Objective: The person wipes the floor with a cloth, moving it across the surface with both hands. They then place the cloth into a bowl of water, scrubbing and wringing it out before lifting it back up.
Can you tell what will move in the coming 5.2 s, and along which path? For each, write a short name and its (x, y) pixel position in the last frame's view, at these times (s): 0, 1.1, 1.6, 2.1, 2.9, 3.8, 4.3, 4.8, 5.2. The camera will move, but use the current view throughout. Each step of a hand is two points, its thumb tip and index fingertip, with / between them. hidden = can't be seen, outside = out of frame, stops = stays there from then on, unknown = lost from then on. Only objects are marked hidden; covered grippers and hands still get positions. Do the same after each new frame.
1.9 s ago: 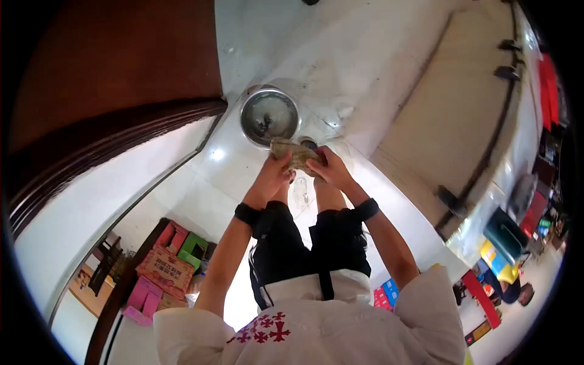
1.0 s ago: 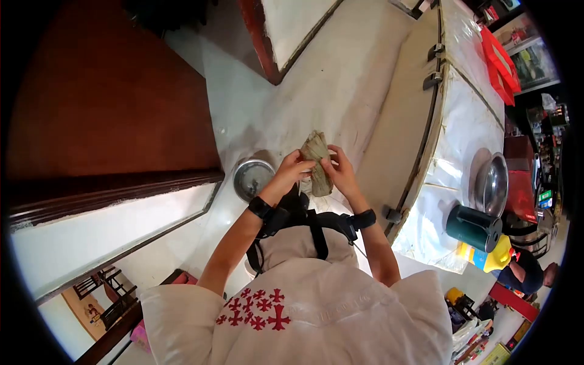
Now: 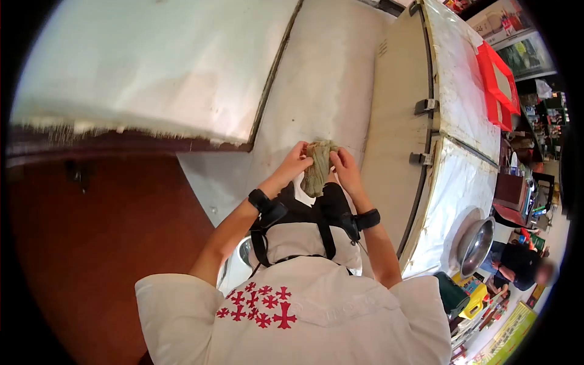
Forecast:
olive-brown cleaning cloth: (318, 167) outside outside outside outside (352, 2) stops
left hand: (311, 158)/(314, 147) outside outside outside outside outside outside (348, 3)/outside (350, 2)/outside
right hand: (330, 153)/(330, 154) outside outside outside outside (370, 6)/(368, 9) (366, 6)/(367, 9) (351, 4)/(352, 1) (353, 2)/outside

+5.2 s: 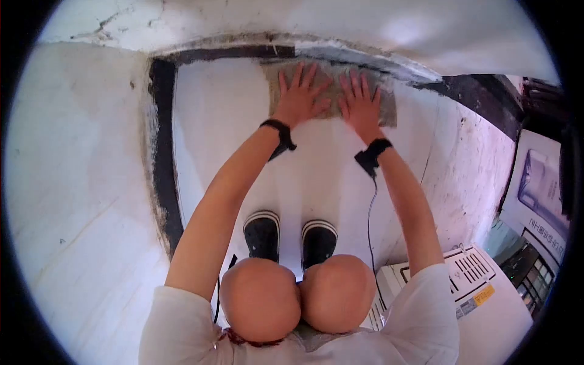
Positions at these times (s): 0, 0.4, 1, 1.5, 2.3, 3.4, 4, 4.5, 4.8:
olive-brown cleaning cloth: (331, 92) (335, 182) (393, 111) (381, 171) (394, 117) (329, 125) (261, 170) (287, 137) (238, 97)
left hand: (329, 106)/(331, 79) (327, 201)/(339, 178) (389, 130)/(397, 106) (362, 194)/(385, 178) (385, 125)/(396, 107) (321, 137)/(333, 115) (248, 182)/(242, 161) (283, 150)/(289, 124) unknown
right hand: (340, 98)/(341, 75) (340, 200)/(347, 180) (401, 122)/(406, 103) (376, 195)/(391, 179) (399, 126)/(409, 109) (329, 153)/(331, 130) (264, 189)/(249, 172) (295, 162)/(286, 141) (245, 111)/(230, 95)

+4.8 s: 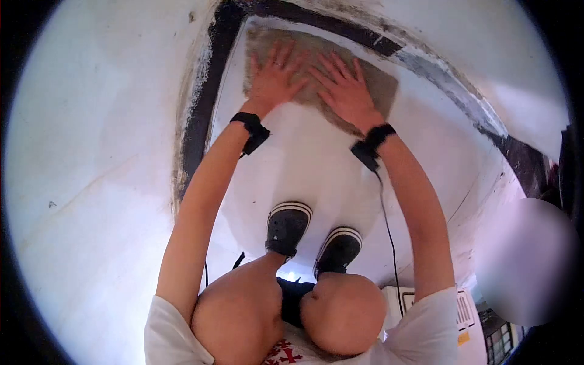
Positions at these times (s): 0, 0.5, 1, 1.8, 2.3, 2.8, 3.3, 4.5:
olive-brown cleaning cloth: (317, 74) (276, 161) (308, 110) (385, 163) (393, 169) (400, 214) (385, 238) (357, 255)
right hand: (319, 92)/(309, 68) (284, 185)/(267, 178) (319, 127)/(301, 114) (409, 191)/(406, 168) (424, 226)/(433, 211) (394, 235)/(412, 228) (379, 238)/(399, 232) (363, 261)/(381, 263)

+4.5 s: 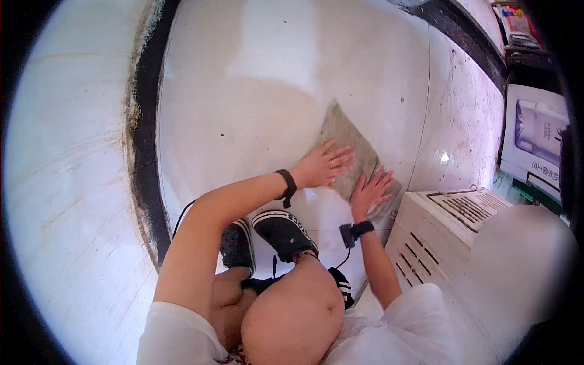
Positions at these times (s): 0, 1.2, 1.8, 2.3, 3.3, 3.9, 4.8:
olive-brown cleaning cloth: (351, 164) (251, 170) (241, 83) (209, 157) (194, 130) (202, 129) (245, 186)
left hand: (335, 181)/(353, 167) (235, 190)/(226, 168) (236, 85)/(229, 62) (201, 186)/(178, 175) (187, 166)/(180, 148) (197, 138)/(188, 119) (247, 214)/(246, 190)
right hand: (362, 175)/(383, 167) (242, 191)/(229, 166) (235, 95)/(231, 69) (197, 185)/(177, 172) (201, 135)/(182, 125) (200, 126)/(189, 104) (249, 193)/(238, 170)

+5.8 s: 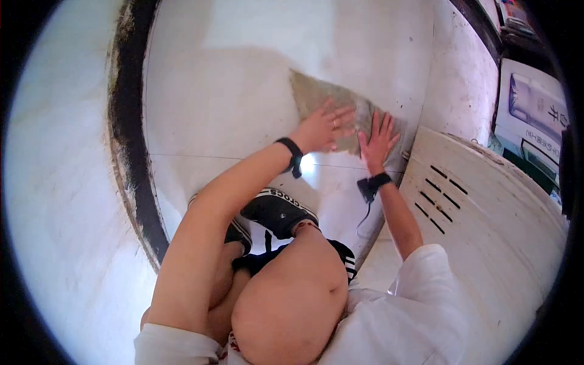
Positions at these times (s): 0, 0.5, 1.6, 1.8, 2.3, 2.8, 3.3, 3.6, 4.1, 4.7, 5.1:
olive-brown cleaning cloth: (351, 119) (336, 164) (341, 183) (339, 185) (340, 183) (245, 151) (214, 212) (219, 196) (284, 215) (339, 183) (335, 221)
left hand: (335, 148)/(355, 131) (315, 192)/(342, 178) (322, 190)/(345, 185) (328, 197)/(343, 185) (331, 198)/(349, 183) (235, 163)/(228, 138) (215, 233)/(196, 220) (227, 213)/(215, 194) (282, 233)/(296, 219) (330, 202)/(357, 191) (320, 242)/(345, 237)
right hand: (357, 130)/(376, 112) (340, 179)/(357, 161) (342, 193)/(361, 185) (341, 197)/(359, 189) (329, 196)/(340, 182) (240, 168)/(234, 148) (218, 228)/(202, 225) (230, 208)/(213, 202) (291, 226)/(285, 214) (343, 194)/(349, 179) (331, 238)/(342, 227)

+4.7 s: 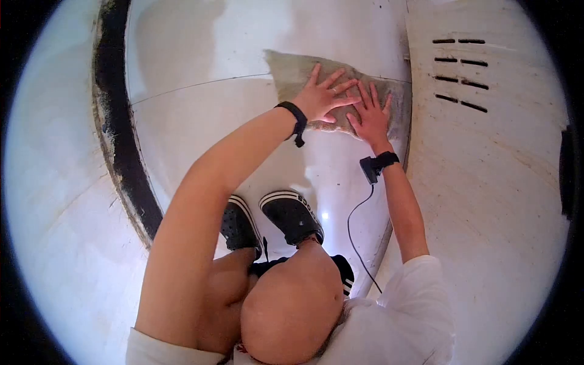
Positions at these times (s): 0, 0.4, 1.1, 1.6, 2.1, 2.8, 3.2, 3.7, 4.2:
olive-brown cleaning cloth: (336, 97) (349, 159) (295, 103) (190, 142) (194, 176) (192, 185) (189, 193) (192, 199) (202, 217)
left hand: (332, 123)/(359, 99) (334, 188)/(364, 174) (276, 126)/(302, 92) (192, 178)/(172, 148) (205, 203)/(183, 183) (205, 198)/(187, 187) (199, 196)/(185, 183) (202, 209)/(185, 200) (215, 228)/(199, 220)
right hand: (346, 114)/(347, 92) (350, 184)/(359, 167) (298, 122)/(301, 96) (193, 160)/(172, 153) (204, 186)/(185, 184) (206, 184)/(188, 180) (224, 193)/(203, 186) (208, 189)/(193, 178) (192, 204)/(177, 191)

